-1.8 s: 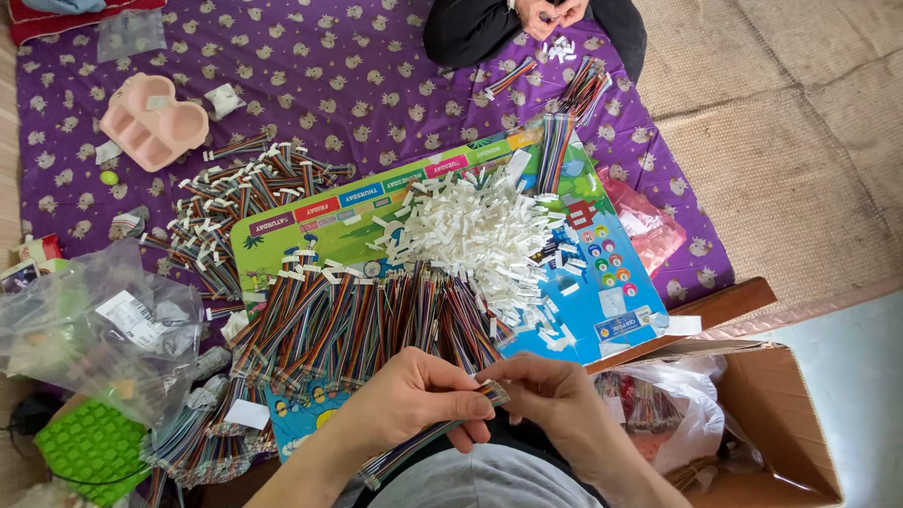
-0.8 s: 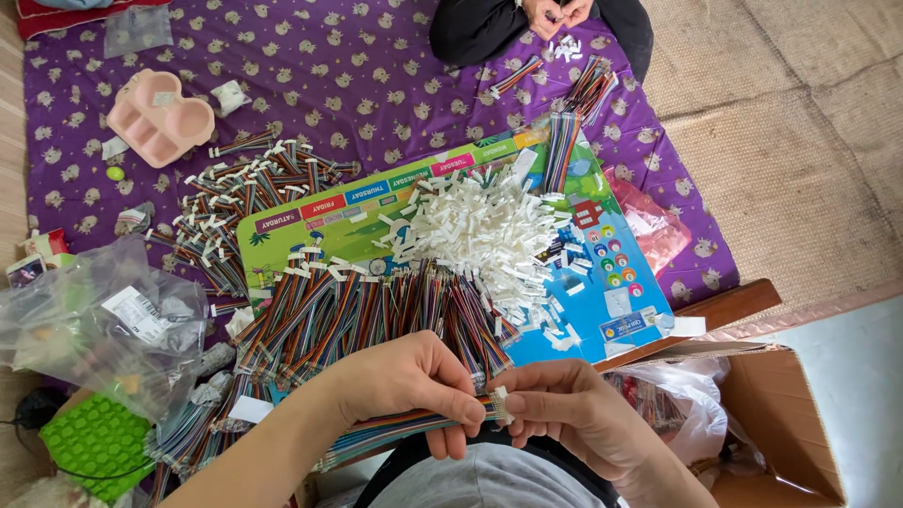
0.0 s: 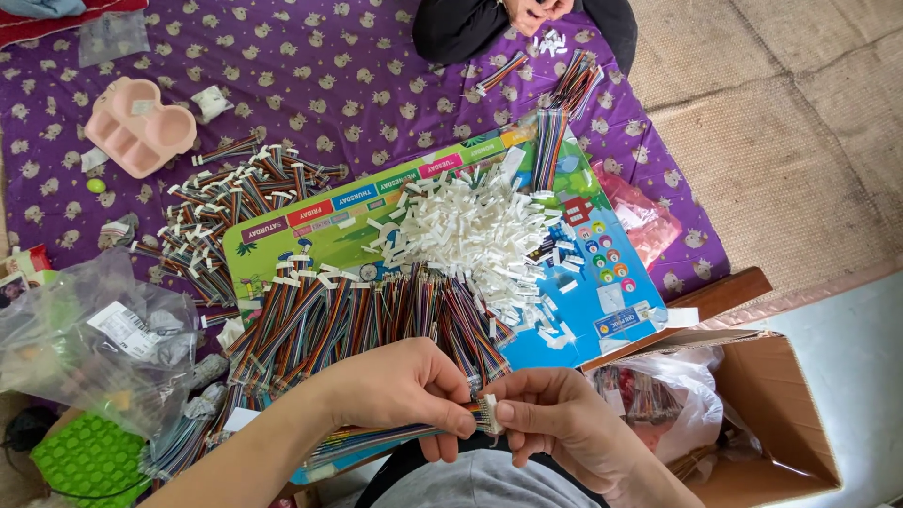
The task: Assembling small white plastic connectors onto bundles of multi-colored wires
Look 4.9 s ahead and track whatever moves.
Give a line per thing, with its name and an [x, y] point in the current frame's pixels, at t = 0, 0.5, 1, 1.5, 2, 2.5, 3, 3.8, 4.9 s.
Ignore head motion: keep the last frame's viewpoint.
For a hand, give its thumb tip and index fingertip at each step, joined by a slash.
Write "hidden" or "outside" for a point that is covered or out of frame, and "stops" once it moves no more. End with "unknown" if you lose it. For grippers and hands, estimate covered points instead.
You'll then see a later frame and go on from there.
multi-colored wire ribbon: [398, 433] [396, 441] [399, 451] [397, 458] [394, 448] [414, 432] [424, 446] [429, 440] [404, 443]
small white plastic connector: [491, 411] [489, 420] [494, 417] [484, 414] [483, 409] [500, 398] [505, 403] [507, 398] [503, 414]
left hand: [475, 429]/[453, 438] [476, 437]/[465, 450] [482, 439]/[466, 453] [474, 441]/[454, 455] [475, 429]/[463, 443] [484, 387]/[477, 411] [491, 390]/[495, 412] [492, 387]/[499, 397] [489, 435]/[477, 449]
right hand: [496, 411]/[484, 398] [490, 426]/[479, 415] [497, 420]/[485, 412] [485, 417]/[478, 410] [484, 413]/[478, 406] [498, 386]/[487, 389] [499, 385]/[487, 381] [507, 378]/[487, 377] [509, 418]/[496, 403]

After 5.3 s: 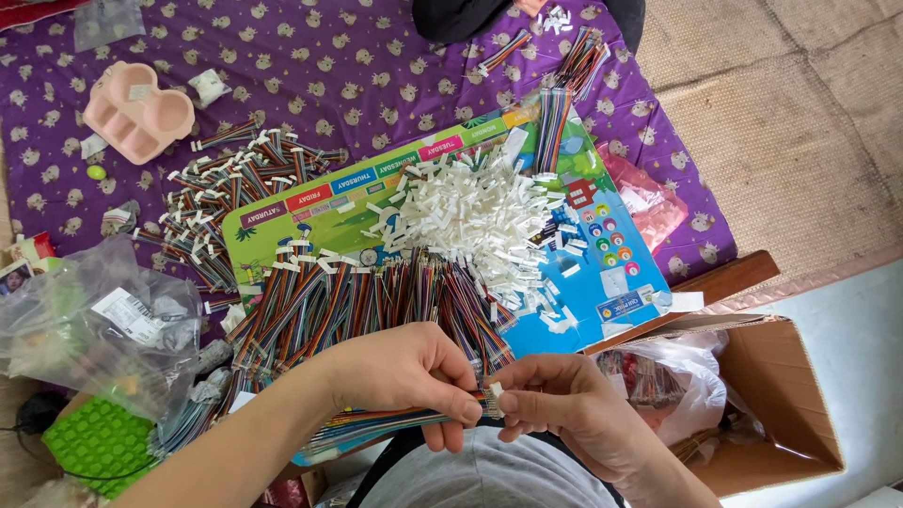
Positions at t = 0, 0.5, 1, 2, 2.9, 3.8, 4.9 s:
multi-colored wire ribbon: [398, 421] [398, 418] [398, 420] [423, 417] [413, 413] [412, 417] [285, 357]
small white plastic connector: [497, 395] [497, 400] [492, 408] [491, 400] [480, 378] [471, 389] [300, 304]
left hand: [480, 419]/[454, 424] [480, 418]/[460, 429] [477, 427]/[462, 433] [473, 416]/[459, 442] [467, 398]/[448, 422] [461, 393]/[446, 409] [397, 350]/[394, 360]
right hand: [503, 403]/[492, 387] [501, 406]/[489, 390] [496, 415]/[486, 403] [489, 407]/[488, 407] [481, 384]/[479, 377] [472, 395]/[469, 385] [482, 224]/[500, 229]

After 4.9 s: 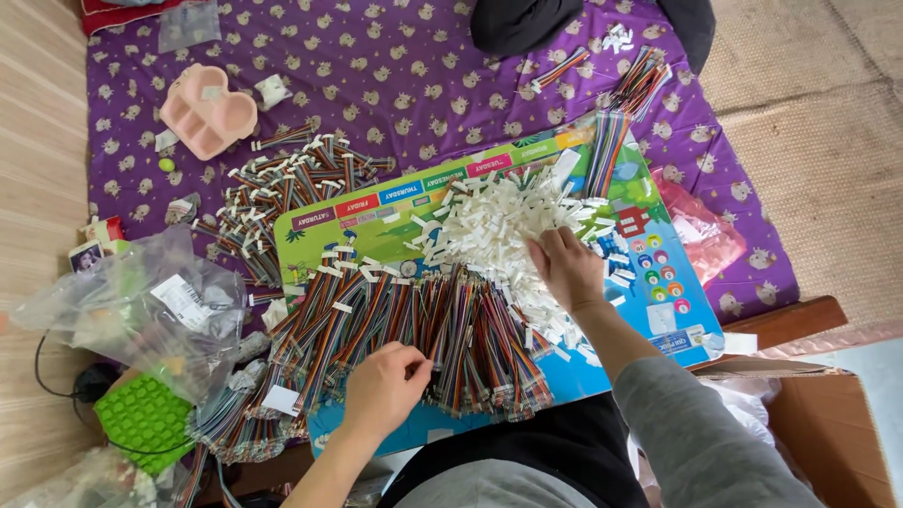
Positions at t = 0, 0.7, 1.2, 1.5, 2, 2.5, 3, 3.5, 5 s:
multi-colored wire ribbon: hidden [461, 323] [493, 304] [462, 327] [456, 333] [464, 341] [469, 426] [463, 445] [456, 428]
handful of white connectors: [550, 243] [557, 299] [553, 378] [542, 392] [545, 404] [548, 416] [529, 387] [540, 399] [541, 401]
left hand: [431, 363]/[427, 373] [448, 358]/[456, 365] [492, 375]/[488, 335] [499, 372]/[511, 361] [473, 338]/[491, 336] [451, 299]/[471, 297] [509, 381]/[511, 404] [496, 401]/[509, 405] [506, 373]/[515, 386]
right hand: [527, 244]/[545, 251] [551, 275]/[540, 260] [510, 377]/[511, 394] [492, 384]/[504, 416] [485, 399]/[509, 425] [495, 416]/[500, 431] [489, 341]/[482, 366] [493, 348]/[476, 373] [534, 328]/[494, 345]

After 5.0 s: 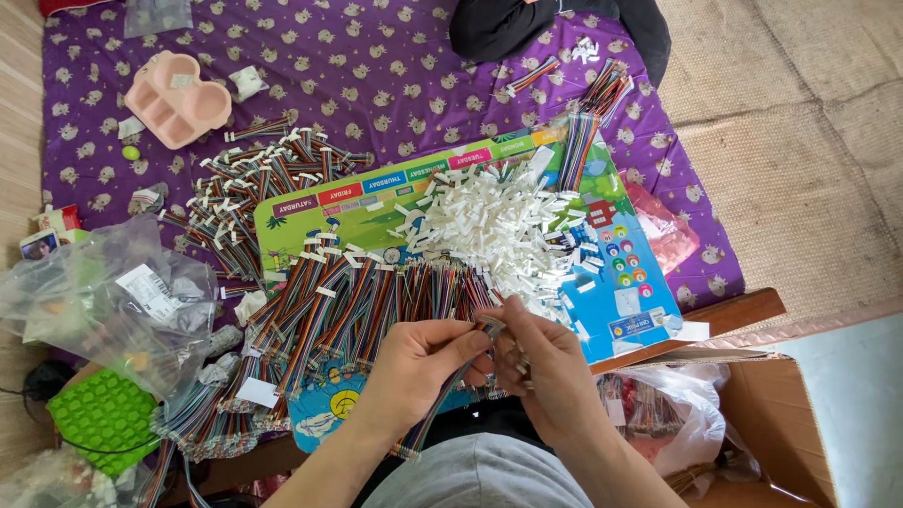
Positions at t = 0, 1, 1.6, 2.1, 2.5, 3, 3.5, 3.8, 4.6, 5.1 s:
multi-colored wire ribbon: [442, 392] [433, 399] [430, 402] [414, 401] [408, 401] [401, 397] [394, 402] [398, 407] [400, 380] [415, 366]
small white plastic connector: hidden hidden hidden [494, 370] [492, 372] [486, 367] [479, 361] [477, 356] [469, 370] [470, 345]
handful of white connectors: [519, 365] [515, 371] [522, 353] [539, 360] [539, 360] [534, 357] [526, 357] [520, 363] [507, 372] [512, 356]
left hand: [488, 338]/[496, 351] [476, 364]/[486, 374] [488, 376]/[492, 386] [479, 388]/[469, 402] [475, 388]/[463, 403] [473, 386]/[459, 401] [469, 387]/[460, 399] [469, 381]/[459, 395] [453, 385]/[433, 410] [463, 360]/[441, 375]
right hand: [513, 298]/[476, 317] [485, 344]/[474, 340] [488, 360]/[474, 343] [502, 379]/[490, 363] [501, 379]/[487, 363] [494, 374]/[486, 361] [485, 368]/[477, 360] [476, 363]/[473, 359] [465, 382]/[467, 380] [472, 357]/[473, 353]

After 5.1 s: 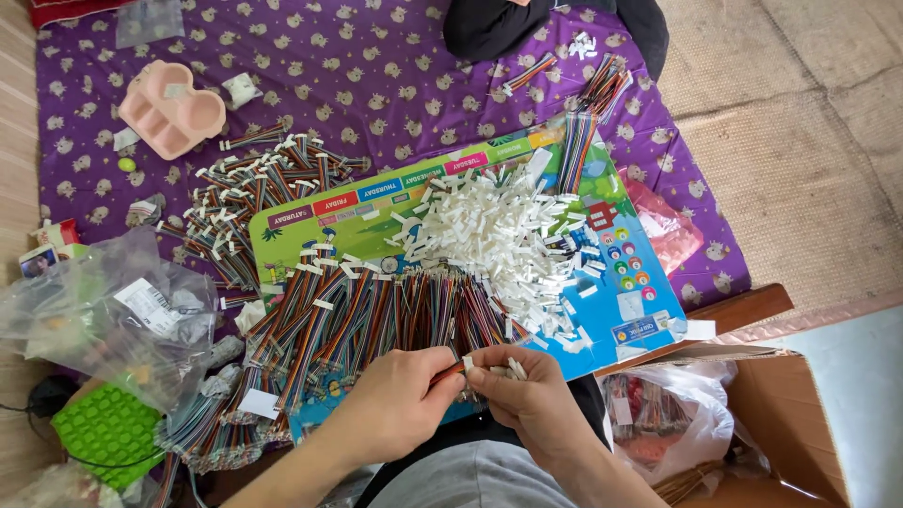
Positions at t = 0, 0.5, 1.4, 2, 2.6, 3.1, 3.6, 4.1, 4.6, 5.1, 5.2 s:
multi-colored wire ribbon: [409, 392] [284, 342] stops
multi-colored wire ribbon: hidden hidden [457, 345] [460, 335] [494, 341] [480, 351] [433, 347] [441, 359] [456, 414] [453, 414] [448, 413]
small white plastic connector: [467, 364] [408, 371] [307, 383] stops
handful of white connectors: [511, 370] [537, 367] [490, 400] [508, 402] [529, 404] [525, 406] [521, 408] [534, 420] [509, 368] stops
left hand: [460, 378]/[438, 393] [404, 347]/[388, 328] [475, 384]/[468, 372] [472, 397]/[494, 380] [481, 378]/[509, 390] [406, 348]/[479, 357] [449, 341]/[465, 331] [416, 299]/[437, 287] [496, 366]/[505, 374] [495, 362]/[504, 373] [495, 360]/[500, 368]
right hand: [470, 373]/[471, 367] [535, 316]/[502, 340] [466, 367]/[461, 381] [467, 395]/[493, 417] [515, 383]/[512, 403] [515, 440]/[518, 469] [479, 401]/[481, 425] [494, 434]/[478, 425] [490, 325]/[518, 372] [490, 320]/[516, 367] [488, 319]/[506, 365]

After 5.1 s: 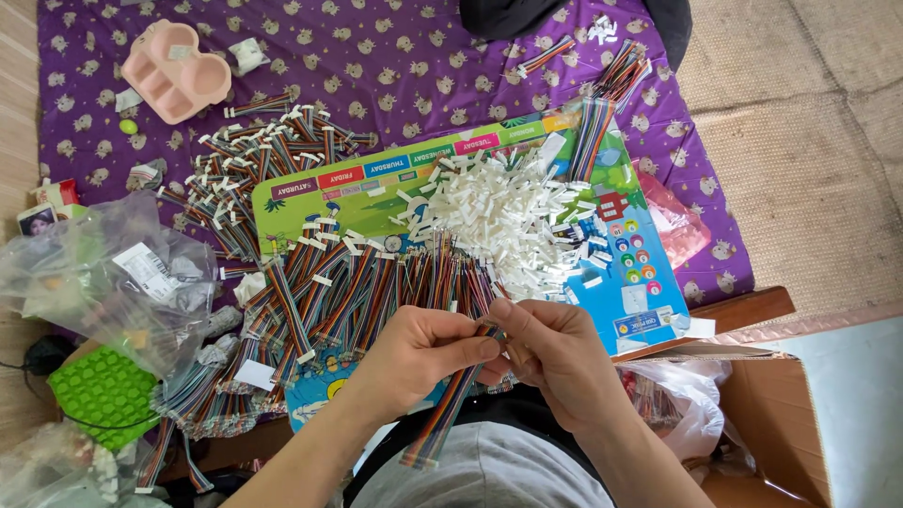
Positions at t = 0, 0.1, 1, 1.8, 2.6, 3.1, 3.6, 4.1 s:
multi-colored wire ribbon: [453, 397] [448, 396] [424, 384] [437, 386] [442, 391] [415, 389] [408, 395] [402, 390]
handful of white connectors: [514, 354] [509, 352] [515, 353] [519, 362] [539, 377] [554, 362] [549, 362] [541, 362]
left hand: [499, 348]/[506, 359] [498, 345]/[503, 354] [469, 337]/[477, 349] [487, 359]/[496, 362] [498, 368]/[508, 373] [486, 387]/[478, 400] [484, 395]/[476, 405] [476, 389]/[468, 400]
right hand: [496, 305]/[519, 354] [494, 304]/[509, 351] [528, 326]/[482, 300] [491, 328]/[487, 327] [504, 354]/[481, 354] [514, 370]/[499, 357] [510, 374]/[495, 361] [498, 368]/[488, 363]

